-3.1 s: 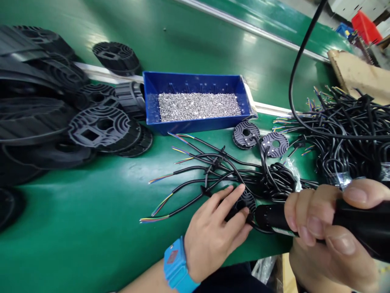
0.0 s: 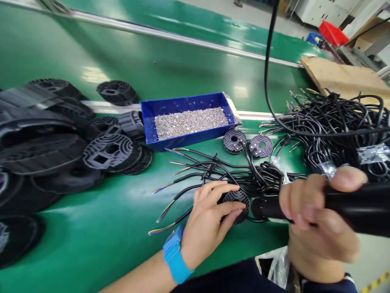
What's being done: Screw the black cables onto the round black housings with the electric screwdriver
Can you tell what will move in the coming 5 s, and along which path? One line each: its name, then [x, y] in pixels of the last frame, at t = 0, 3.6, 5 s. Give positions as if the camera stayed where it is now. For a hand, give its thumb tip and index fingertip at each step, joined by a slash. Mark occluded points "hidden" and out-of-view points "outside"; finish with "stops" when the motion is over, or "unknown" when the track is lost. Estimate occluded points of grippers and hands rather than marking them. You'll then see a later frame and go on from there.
black electric screwdriver: [323, 208] [297, 220] hidden
left hand: [236, 206]/[246, 207] [236, 199]/[236, 180] [210, 157]/[215, 145]
right hand: [311, 210]/[336, 189] [267, 214]/[291, 173] unknown

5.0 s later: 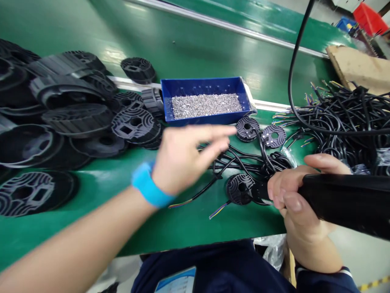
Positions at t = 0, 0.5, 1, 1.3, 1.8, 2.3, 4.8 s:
black electric screwdriver: hidden hidden hidden [303, 191] [301, 191] [296, 207] [268, 211]
left hand: [225, 139]/[230, 128] [240, 195]/[248, 188] [239, 194]/[244, 187] [239, 195]/[244, 185] [239, 194]/[244, 185] [242, 199]/[245, 181] [252, 191]/[250, 153]

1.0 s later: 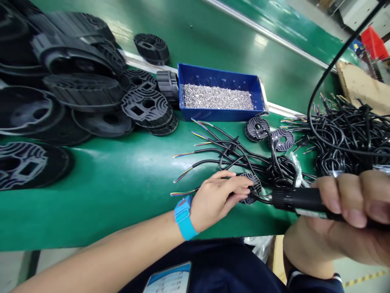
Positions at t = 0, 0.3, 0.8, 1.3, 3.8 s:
black electric screwdriver: hidden [326, 197] [323, 196] [321, 211] [297, 212]
left hand: [245, 192]/[252, 186] [244, 193]/[252, 184] [245, 193]/[252, 185] [247, 198]/[254, 181] [256, 191]/[259, 153]

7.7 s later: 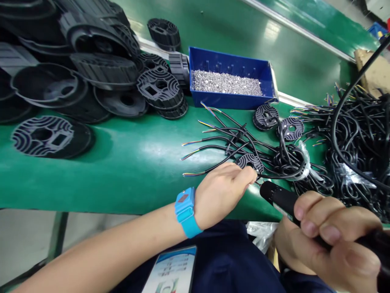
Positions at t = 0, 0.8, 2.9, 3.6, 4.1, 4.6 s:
black electric screwdriver: hidden hidden [336, 222] [362, 224] outside outside
left hand: [247, 178]/[251, 185] [250, 185]/[258, 166] [230, 200]/[238, 210] [243, 93]/[227, 89] [235, 72]/[230, 70] [263, 165]/[258, 163]

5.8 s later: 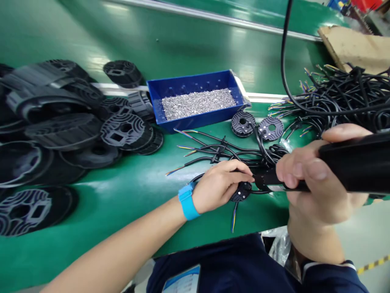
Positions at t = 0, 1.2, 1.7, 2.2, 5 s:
black electric screwdriver: [323, 169] [276, 183] [270, 185] [355, 193] [253, 187]
round black housing with cable: [240, 188] [240, 196] [239, 195] [231, 203] [241, 192]
left hand: [237, 178]/[253, 183] [250, 218]/[242, 191] [250, 214]/[243, 191] [238, 205]/[225, 185] [244, 205]/[238, 187]
right hand: [298, 161]/[330, 135] [268, 187]/[301, 175] [259, 181]/[290, 162] unknown

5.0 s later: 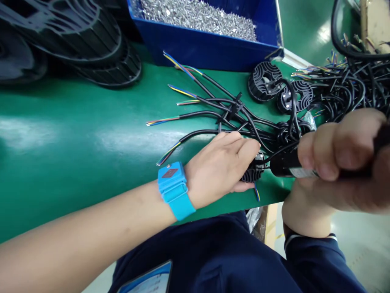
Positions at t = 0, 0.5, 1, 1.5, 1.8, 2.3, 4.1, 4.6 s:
black electric screwdriver: [332, 157] [344, 174] outside outside outside hidden [326, 164] [344, 170]
round black housing with cable: [253, 167] [252, 167] [251, 166] [256, 176] [260, 182] [262, 183] [254, 175] [254, 174]
left hand: [250, 181]/[250, 160] [251, 179]/[253, 158] [250, 179]/[253, 156] [264, 191]/[245, 159] [277, 203]/[246, 162] [280, 217]/[250, 163] [259, 186]/[257, 164] [258, 191]/[252, 169]

